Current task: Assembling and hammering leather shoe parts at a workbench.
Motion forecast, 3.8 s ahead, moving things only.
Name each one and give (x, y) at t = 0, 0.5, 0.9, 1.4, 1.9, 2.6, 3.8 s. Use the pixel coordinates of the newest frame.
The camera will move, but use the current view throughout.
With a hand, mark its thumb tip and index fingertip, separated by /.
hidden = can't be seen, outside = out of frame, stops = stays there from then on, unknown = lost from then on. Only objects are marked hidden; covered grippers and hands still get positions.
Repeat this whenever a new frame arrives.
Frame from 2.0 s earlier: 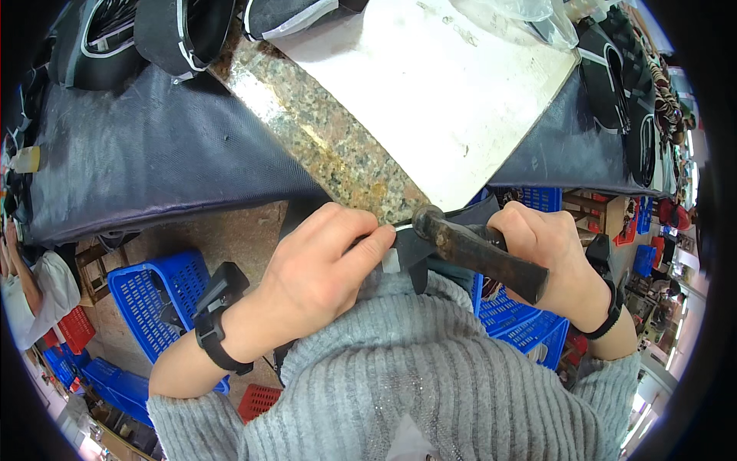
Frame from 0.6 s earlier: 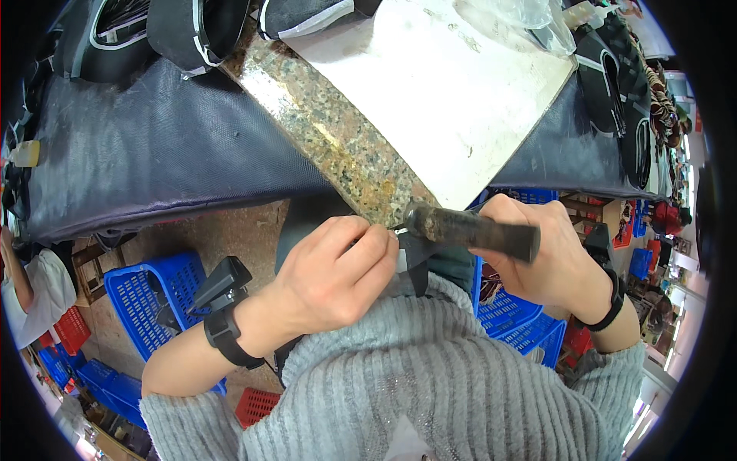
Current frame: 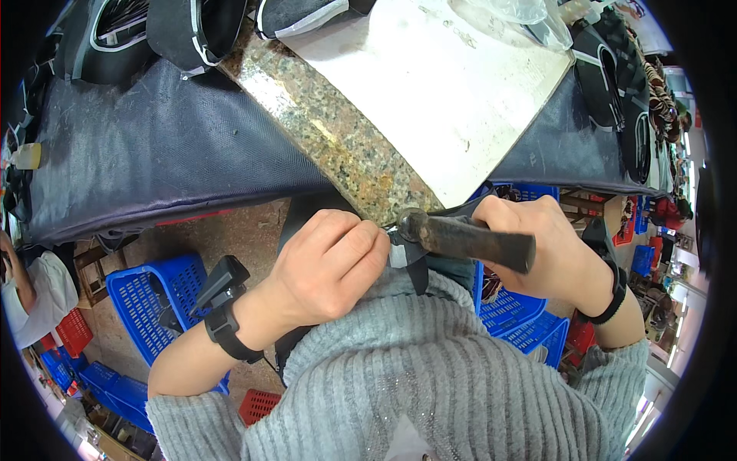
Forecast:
cobbler's hammer with wooden handle: (469, 236) (467, 234) (480, 242) (479, 222) (487, 228) (484, 211) (471, 215)
black leather shoe upper with white trim: (403, 250) (407, 250) (408, 245) (422, 238) (419, 237) (421, 237) (415, 242)
left hand: (364, 267)/(382, 236) (365, 262)/(379, 236) (355, 256)/(375, 235) (388, 226)/(408, 213) (389, 238)/(406, 214) (387, 242)/(410, 216) (383, 252)/(395, 223)
right hand: (486, 246)/(489, 230) (476, 249)/(488, 224) (481, 260)/(509, 240) (486, 245)/(502, 220) (489, 243)/(505, 212) (503, 220)/(506, 201) (486, 229)/(501, 198)

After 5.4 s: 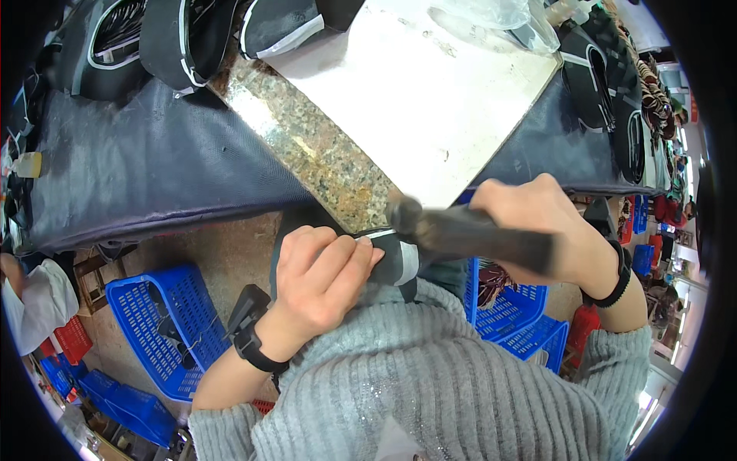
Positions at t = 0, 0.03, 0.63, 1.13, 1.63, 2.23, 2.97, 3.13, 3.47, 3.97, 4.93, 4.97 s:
cobbler's hammer with wooden handle: (470, 232) (481, 226) (452, 84) (462, 124) stops
black leather shoe upper with white trim: (391, 256) (393, 255) (396, 245) (144, 334) (349, 82) (408, 167) (537, 151) (568, 151) (602, 156) (653, 88) (582, 68) (582, 68)
left hand: (368, 253)/(369, 245) (369, 253)/(370, 246) (364, 244)/(337, 228) (60, 364)/(35, 284) unknown
right hand: (475, 245)/(487, 217) (479, 241)/(491, 213) (445, 104)/(470, 92) (464, 95)/(458, 59) (385, 23)/(371, 37) (469, 62)/(442, 65) (587, 98)/(571, 88) (614, 108)/(594, 87) (644, 116)/(618, 101) (682, 130)/(677, 97) (576, 86)/(598, 92) (577, 89)/(598, 94)

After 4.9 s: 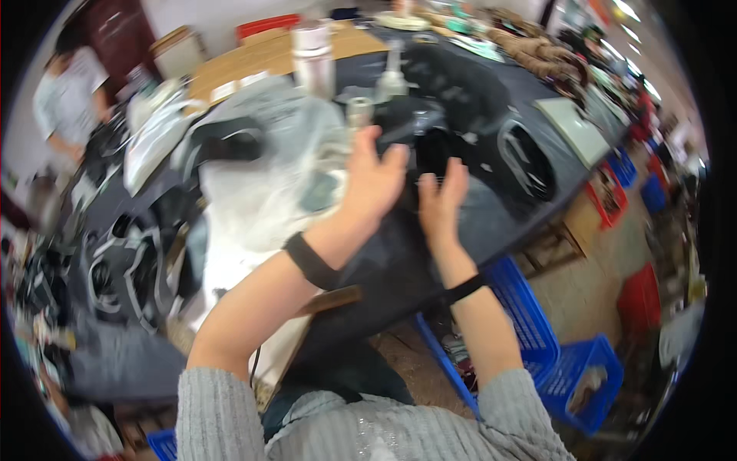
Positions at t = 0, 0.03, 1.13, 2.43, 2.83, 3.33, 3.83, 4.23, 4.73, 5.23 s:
black leather shoe upper with white trim: (184, 254) (184, 254) (196, 287) (228, 316) (205, 390) (267, 406) (296, 423) (282, 399) (290, 403) (290, 403)
left hand: (401, 148)/(376, 128) (401, 152)/(375, 129) (184, 337)/(169, 310) (185, 364)/(184, 363) (171, 428)/(169, 425) (236, 443)/(225, 428) (264, 429)/(260, 420) (246, 393)/(242, 394) stops
right hand: (424, 178)/(454, 159) (428, 179)/(457, 160) (183, 318)/(184, 296) (206, 367)/(197, 354) (211, 450)/(194, 411) (242, 444)/(251, 438) (283, 429)/(279, 418) (274, 403)/(261, 396) (281, 399)/(269, 394) (282, 398)/(271, 396)

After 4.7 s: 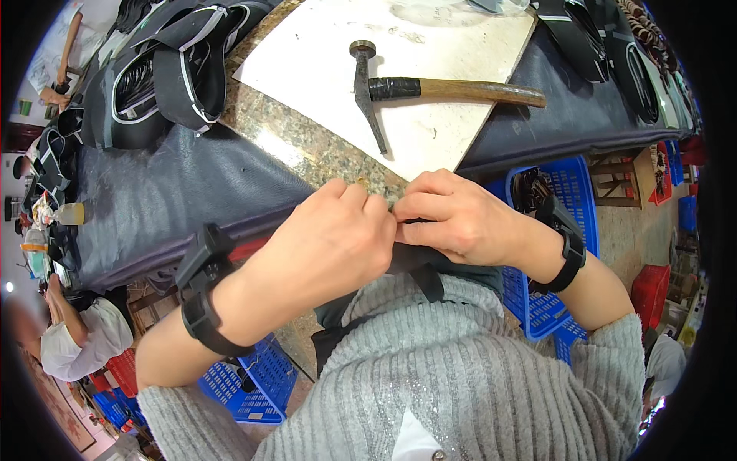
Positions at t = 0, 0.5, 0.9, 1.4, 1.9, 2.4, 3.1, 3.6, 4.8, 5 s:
cobbler's hammer with wooden handle: (421, 89) (421, 89) (421, 89) (421, 89) (421, 89) (421, 89) (421, 89) (419, 82) (463, 213) (477, 206)
black leather shoe upper with white trim: (403, 256) (405, 255) (393, 247) (396, 248) (402, 240) (403, 241) (407, 241) (413, 230) (409, 240) (409, 239)
left hand: (360, 238)/(362, 231) (363, 238)/(362, 232) (365, 233)/(362, 219) (382, 248)/(366, 236) (373, 243)/(375, 223) (373, 244)/(366, 225) (371, 253)/(370, 242) (372, 256)/(370, 242) (372, 254)/(373, 238) (369, 255)/(374, 237)
right hand: (420, 240)/(403, 231) (419, 238)/(403, 235) (420, 239)/(404, 235) (417, 238)/(397, 216) (427, 221)/(397, 211) (438, 219)/(397, 217) (436, 220)/(398, 217) (423, 101)/(404, 69) (475, 228)/(478, 203) (477, 229)/(477, 201)

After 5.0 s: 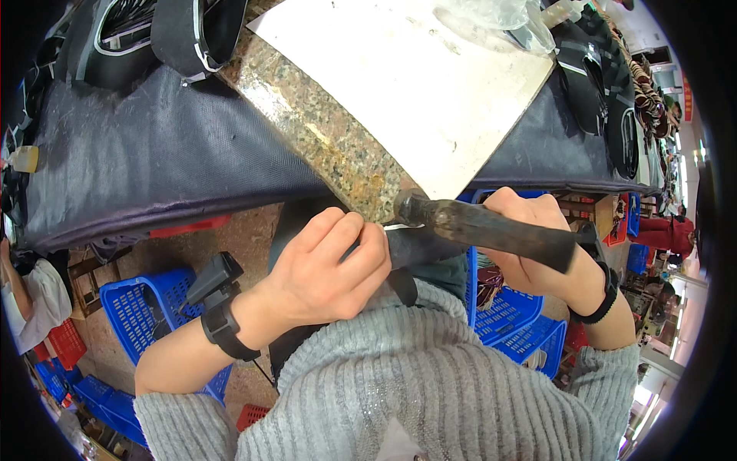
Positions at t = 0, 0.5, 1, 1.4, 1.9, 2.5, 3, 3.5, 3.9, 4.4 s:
cobbler's hammer with wooden handle: (481, 225) (462, 226) (467, 235) (465, 221) (464, 227) (474, 231) (471, 216) (465, 213) (462, 220) (460, 224)
black leather shoe upper with white trim: (409, 245) (402, 249) (403, 245) (394, 248) (390, 244) (392, 246) (394, 246) (410, 237) (408, 238) (400, 238)
left hand: (361, 256)/(375, 239) (361, 259)/(374, 240) (366, 253)/(373, 240) (360, 240)/(349, 219) (359, 247)/(370, 234) (359, 257)/(372, 238) (369, 241)/(364, 225) (381, 228)/(394, 215) (384, 234)/(391, 215) (373, 238)/(377, 213)
right hand: (476, 245)/(483, 219) (463, 241)/(477, 217) (480, 254)/(483, 228) (466, 245)/(488, 226) (480, 245)/(485, 224) (448, 255)/(477, 228) (469, 240)/(482, 218) (468, 234)/(490, 213) (471, 241)/(492, 212) (465, 241)/(490, 218)

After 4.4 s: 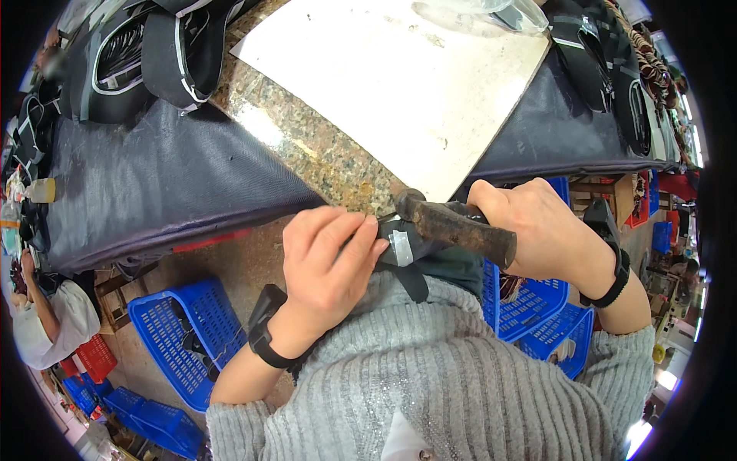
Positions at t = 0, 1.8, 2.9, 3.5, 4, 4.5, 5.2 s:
cobbler's hammer with wooden handle: (458, 224) (449, 228) (454, 213) (481, 192) (454, 229) (456, 224) (460, 228)
black leather shoe upper with white trim: (397, 242) (374, 247) (401, 247) (404, 242) (391, 247) (389, 248) (380, 251)
left hand: (373, 244)/(372, 220) (333, 221)/(331, 217) (368, 243)/(374, 227) (365, 255)/(375, 222) (363, 251)/(369, 228) (367, 246)/(363, 226) (357, 238)/(353, 235)
right hand: (465, 240)/(489, 215) (459, 244)/(490, 217) (468, 235)/(498, 207) (474, 228)/(500, 194) (468, 245)/(485, 216) (471, 239)/(485, 213) (472, 237)/(484, 215)

